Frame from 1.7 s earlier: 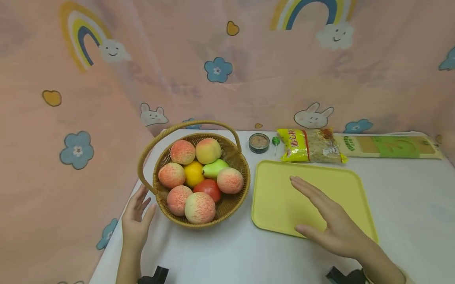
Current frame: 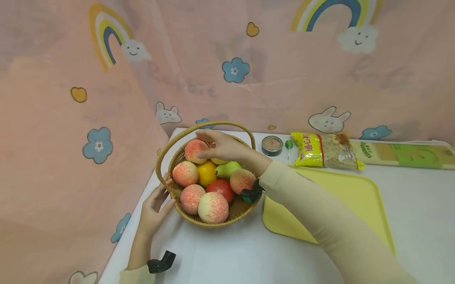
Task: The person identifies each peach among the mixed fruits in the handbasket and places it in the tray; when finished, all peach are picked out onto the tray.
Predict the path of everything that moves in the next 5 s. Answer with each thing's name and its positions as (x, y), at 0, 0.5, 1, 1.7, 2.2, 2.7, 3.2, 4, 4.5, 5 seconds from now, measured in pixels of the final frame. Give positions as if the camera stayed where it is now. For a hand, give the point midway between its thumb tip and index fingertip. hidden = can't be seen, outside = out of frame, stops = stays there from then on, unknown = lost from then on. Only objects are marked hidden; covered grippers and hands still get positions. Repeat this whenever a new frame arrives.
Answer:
pink-red peach: (196, 151) (196, 151) (196, 151) (195, 152) (195, 152) (196, 151) (196, 148) (207, 160) (236, 171) (276, 166)
right hand: (204, 143) (203, 141) (201, 144) (203, 146) (202, 149) (202, 148) (202, 147) (212, 158) (243, 168) (285, 165)

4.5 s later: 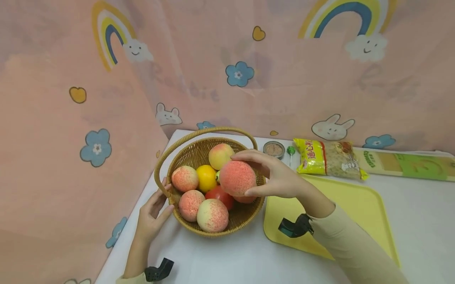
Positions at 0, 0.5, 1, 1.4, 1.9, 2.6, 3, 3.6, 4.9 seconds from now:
pink-red peach: (237, 178) (279, 173) (293, 175) (290, 178) (290, 179) (285, 181) stops
right hand: (245, 175) (288, 173) (300, 173) (296, 176) (296, 176) (294, 181) (299, 174) (291, 174) (201, 166)

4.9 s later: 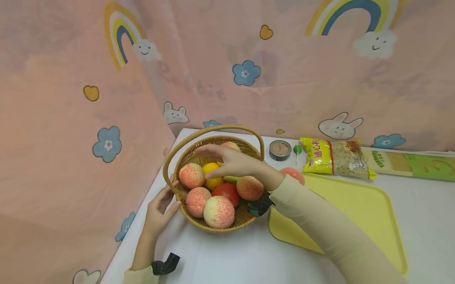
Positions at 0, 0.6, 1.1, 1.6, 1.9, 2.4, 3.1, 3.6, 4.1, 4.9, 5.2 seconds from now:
orange-red creased peach: (191, 175) (191, 175) (191, 175) (191, 177) (191, 176) (192, 176) (194, 170) (194, 170) (201, 171) (256, 174) (287, 174)
right hand: (208, 163) (200, 173) (199, 175) (201, 175) (200, 175) (198, 175) (200, 169) (202, 168) (210, 168) (266, 170) (297, 172)

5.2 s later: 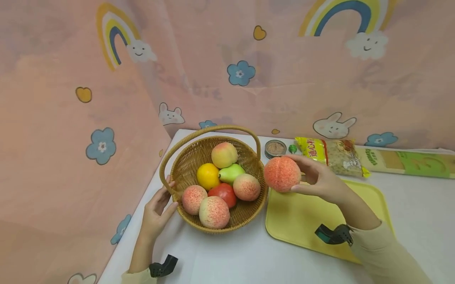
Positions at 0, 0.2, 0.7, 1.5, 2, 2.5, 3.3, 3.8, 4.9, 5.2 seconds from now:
orange-red creased peach: (282, 174) (299, 176) (317, 180) (322, 184) (323, 186) stops
right hand: (292, 171) (309, 174) (327, 178) (330, 181) (331, 183) (331, 183) (338, 175) (310, 174) (225, 149) (221, 145)

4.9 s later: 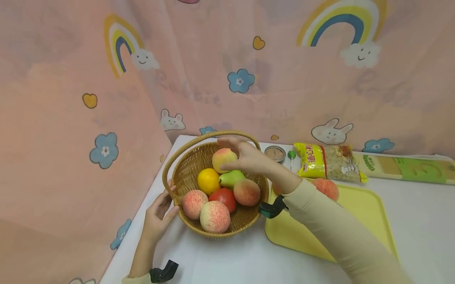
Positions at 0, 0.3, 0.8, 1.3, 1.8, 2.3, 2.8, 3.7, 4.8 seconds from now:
yellow peach with pink blush: (225, 160) (225, 160) (225, 160) (223, 161) (222, 161) (218, 162) (216, 160) (215, 163) (310, 178)
right hand: (225, 153) (221, 149) (225, 150) (226, 152) (226, 153) (224, 156) (222, 156) (222, 159) (320, 177)

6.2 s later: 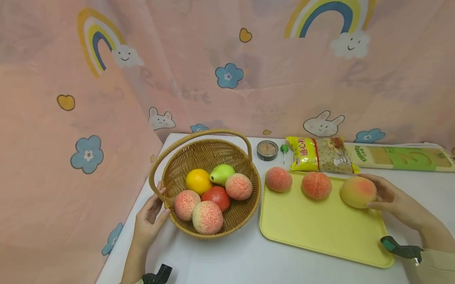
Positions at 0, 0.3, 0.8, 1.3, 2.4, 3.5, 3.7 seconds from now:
right hand: (367, 187) (367, 189) (373, 181) (332, 179) (220, 167) (189, 198) (189, 199)

